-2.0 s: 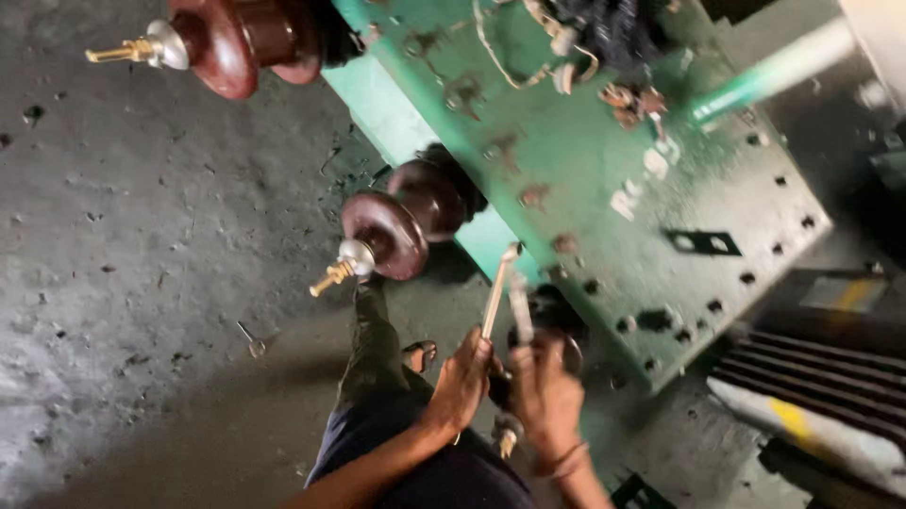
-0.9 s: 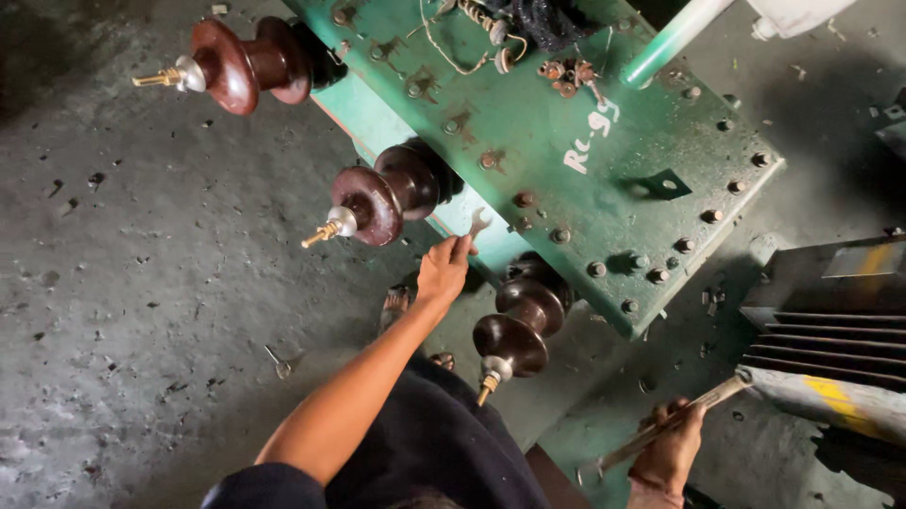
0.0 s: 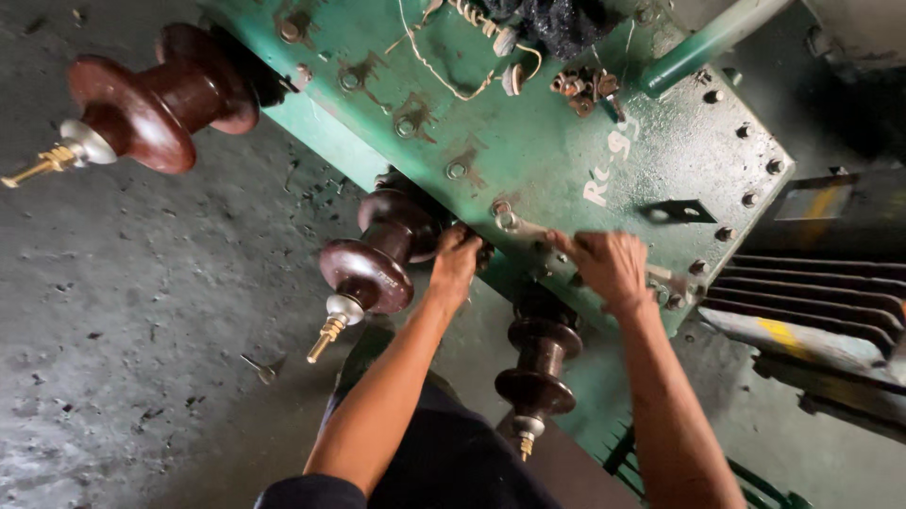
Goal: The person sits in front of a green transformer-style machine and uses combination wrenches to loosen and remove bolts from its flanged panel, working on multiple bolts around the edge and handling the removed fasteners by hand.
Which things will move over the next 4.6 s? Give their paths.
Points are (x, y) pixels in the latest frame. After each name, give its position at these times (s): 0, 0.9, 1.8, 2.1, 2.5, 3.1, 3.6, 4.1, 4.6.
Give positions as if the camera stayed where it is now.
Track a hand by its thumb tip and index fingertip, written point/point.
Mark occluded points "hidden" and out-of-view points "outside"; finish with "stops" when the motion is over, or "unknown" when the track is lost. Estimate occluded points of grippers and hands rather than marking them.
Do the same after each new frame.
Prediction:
long double-ended ring wrench: (587, 250) (577, 233) (542, 273) (562, 228) (560, 210) (549, 275) (576, 235) (574, 241) (526, 313)
short open-ended wrench: hidden hidden hidden (454, 310) (454, 307) (467, 300) (478, 294) hidden hidden
left hand: (482, 231)/(486, 224) (499, 214)/(475, 201) (478, 210)/(457, 219) (475, 207)/(450, 221) (477, 211)/(453, 211) (487, 211)/(450, 205) (489, 211)/(442, 200) (478, 219)/(431, 206) (497, 196)/(458, 175)
right hand: (552, 242)/(579, 261) (540, 232)/(574, 246) (521, 243)/(525, 255) (510, 235)/(543, 250) (518, 221)/(559, 228) (517, 252)/(540, 277) (535, 228)/(564, 241) (538, 262)/(570, 253) (522, 281)/(538, 311)

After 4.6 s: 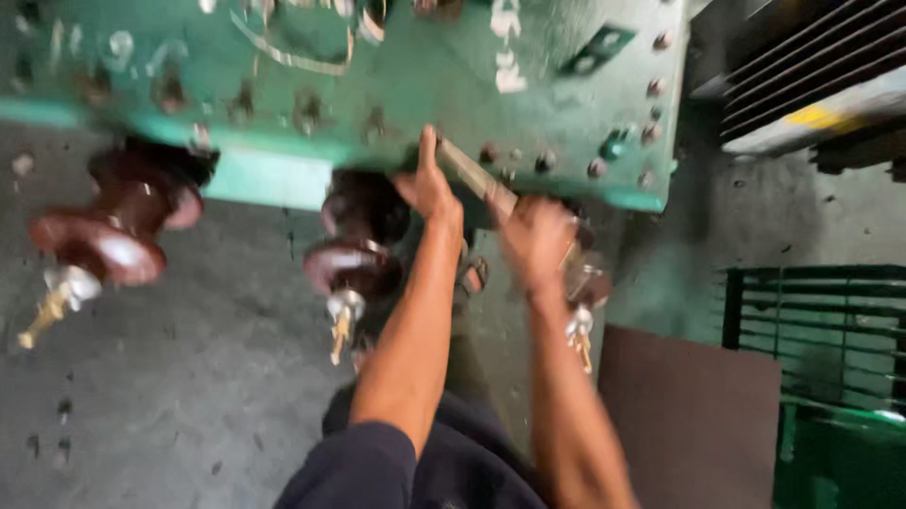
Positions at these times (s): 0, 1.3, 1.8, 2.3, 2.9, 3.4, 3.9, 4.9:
long double-ended ring wrench: (512, 212) (538, 142) (544, 123) (546, 121) (528, 139) (533, 113) (534, 107) (525, 138)
left hand: (427, 128)/(390, 136) (434, 148)/(402, 150) (434, 115)/(392, 111) (442, 139)/(397, 142) (432, 107)/(396, 104) (437, 149)/(394, 161) (429, 115)/(386, 111) (418, 185)/(400, 201)
right hand: (489, 185)/(525, 206) (517, 145)/(556, 150) (517, 114)/(557, 138) (523, 126)/(566, 130) (499, 140)/(556, 171) (518, 127)/(564, 118) (507, 108)/(563, 116) (495, 137)/(548, 133)

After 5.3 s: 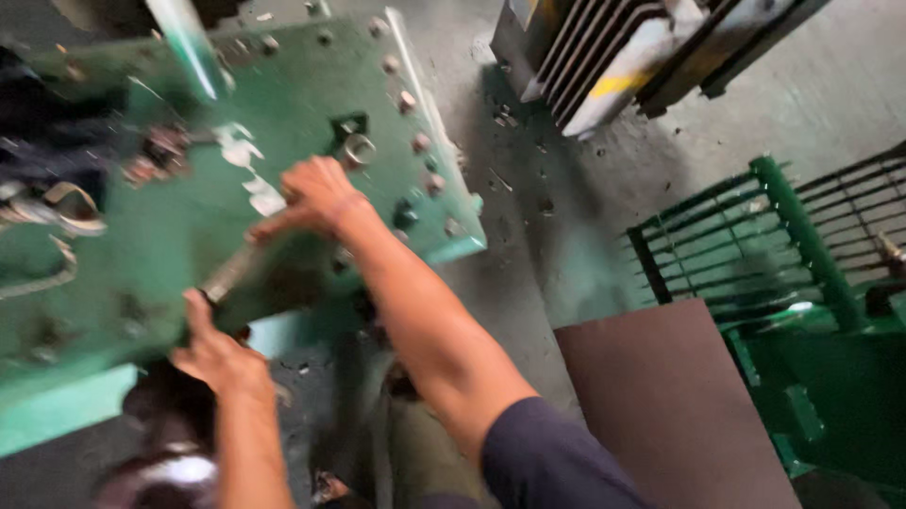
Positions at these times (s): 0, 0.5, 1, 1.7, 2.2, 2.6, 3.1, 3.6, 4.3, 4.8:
long double-ended ring wrench: (280, 223) (311, 263) (407, 255) (413, 252) (384, 318) (434, 266) (410, 225) (396, 297) (383, 318) (399, 263)
short open-ended wrench: hidden hidden hidden (361, 315) (371, 310) (371, 353) (341, 354) (347, 356) hidden hidden
left hand: (190, 292)/(182, 313) (193, 313)/(182, 320) (330, 322)/(339, 319) (311, 279)/(318, 268) (333, 273)/(340, 268) (346, 308)/(355, 302) (329, 295)/(331, 287) (329, 281)/(339, 273) (301, 273)/(275, 290) (304, 275)/(275, 293)
right hand: (254, 244)/(305, 206) (288, 278)/(334, 269) (400, 253)/(437, 270) (403, 252)/(446, 257) (386, 320)/(402, 353) (431, 265)/(462, 298) (391, 228)/(431, 218) (400, 299)/(410, 336) (369, 286)/(405, 292) (362, 271)/(411, 272)

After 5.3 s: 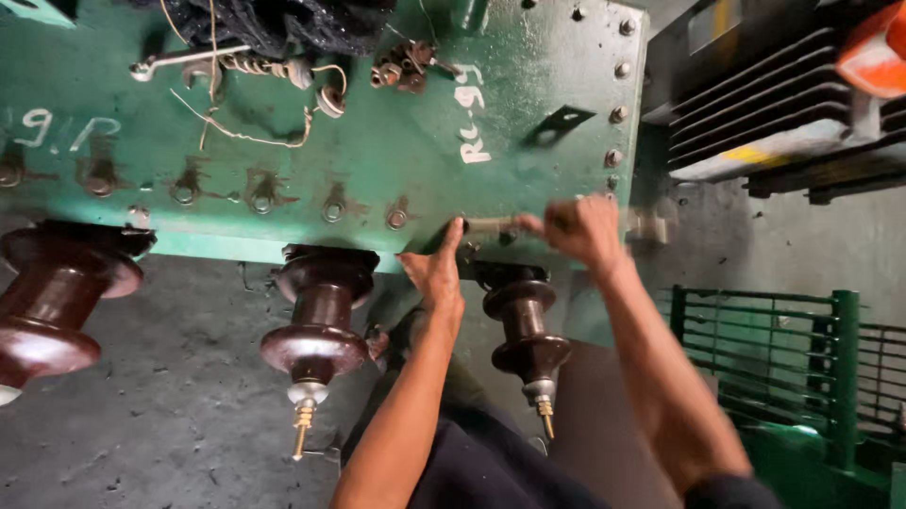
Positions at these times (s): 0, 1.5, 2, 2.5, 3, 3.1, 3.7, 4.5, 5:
long double-ended ring wrench: (555, 225) (538, 259) (529, 172) (518, 159) (530, 187) (534, 263) (517, 187) (511, 256) (515, 187)
short open-ended wrench: hidden hidden hidden hidden (414, 285) (415, 287) (421, 294) (429, 305) hidden
left hand: (456, 220)/(416, 217) (439, 222)/(390, 206) (438, 214)/(387, 200) (430, 201)/(382, 185) (424, 187)/(380, 170) (421, 189)/(384, 174) (423, 233)/(373, 216) (430, 201)/(396, 183) (425, 223)/(374, 208)
right hand: (514, 229)/(553, 237) (577, 245)/(590, 276) (558, 120)/(582, 141) (546, 109)/(566, 133) (566, 155)/(583, 179) (585, 242)/(590, 257) (538, 146)/(561, 158) (566, 262)/(572, 277) (546, 145)/(569, 159)

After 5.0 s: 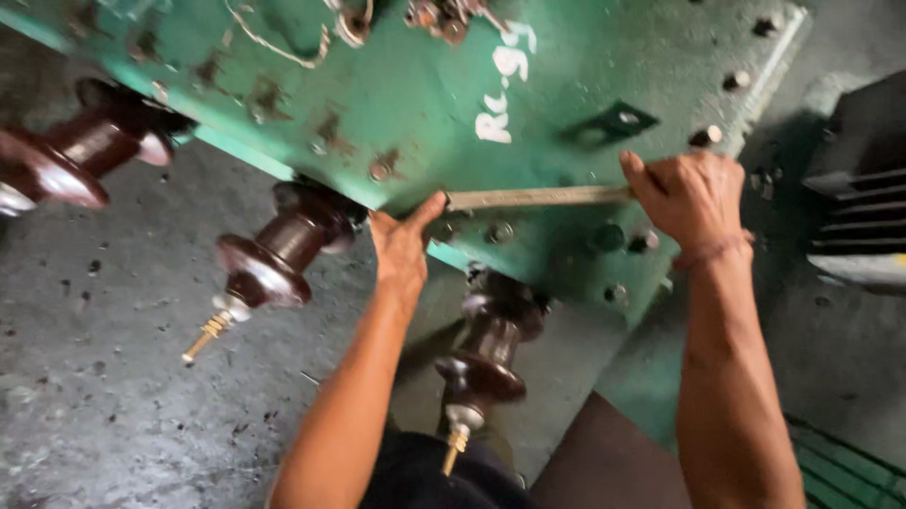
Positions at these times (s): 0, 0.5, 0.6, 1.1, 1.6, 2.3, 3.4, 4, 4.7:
long double-ended ring wrench: (569, 195) (580, 157) (572, 208) (544, 235) (576, 224) (615, 292) (641, 386) (624, 396) (626, 288)
short open-ended wrench: hidden hidden hidden (430, 232) (502, 265) (531, 274) (465, 244) (494, 272) (482, 294)
left hand: (444, 198)/(402, 167) (455, 145)/(432, 137) (456, 157)/(430, 131) (438, 235)/(423, 226) (515, 231)/(519, 227) (546, 245)/(547, 235) (466, 239)/(479, 244) (514, 241)/(517, 234) (497, 252)/(499, 229)
right hand: (621, 155)/(650, 183) (659, 173)/(674, 195) (651, 206)/(664, 221) (564, 256)/(603, 268) (578, 236)/(619, 252) (586, 305)/(593, 328) (644, 397)/(632, 431) (612, 403)/(622, 418) (630, 290)/(647, 314)

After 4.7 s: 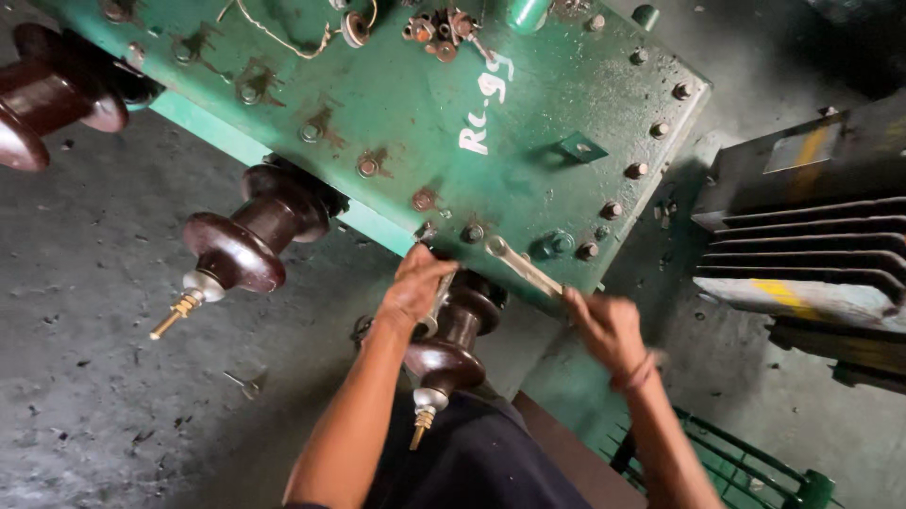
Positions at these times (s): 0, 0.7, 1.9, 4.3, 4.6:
long double-ended ring wrench: (563, 297) (569, 233) (561, 215) hidden hidden
short open-ended wrench: (440, 296) hidden (396, 302) (417, 263) (415, 262)
left hand: (458, 258)/(459, 238) (469, 232)/(447, 217) (449, 213)/(416, 209) (464, 189)/(411, 216) (459, 180)/(404, 201)
right hand: (567, 298)/(579, 319) (555, 237)/(592, 250) (572, 225)/(618, 230) unknown

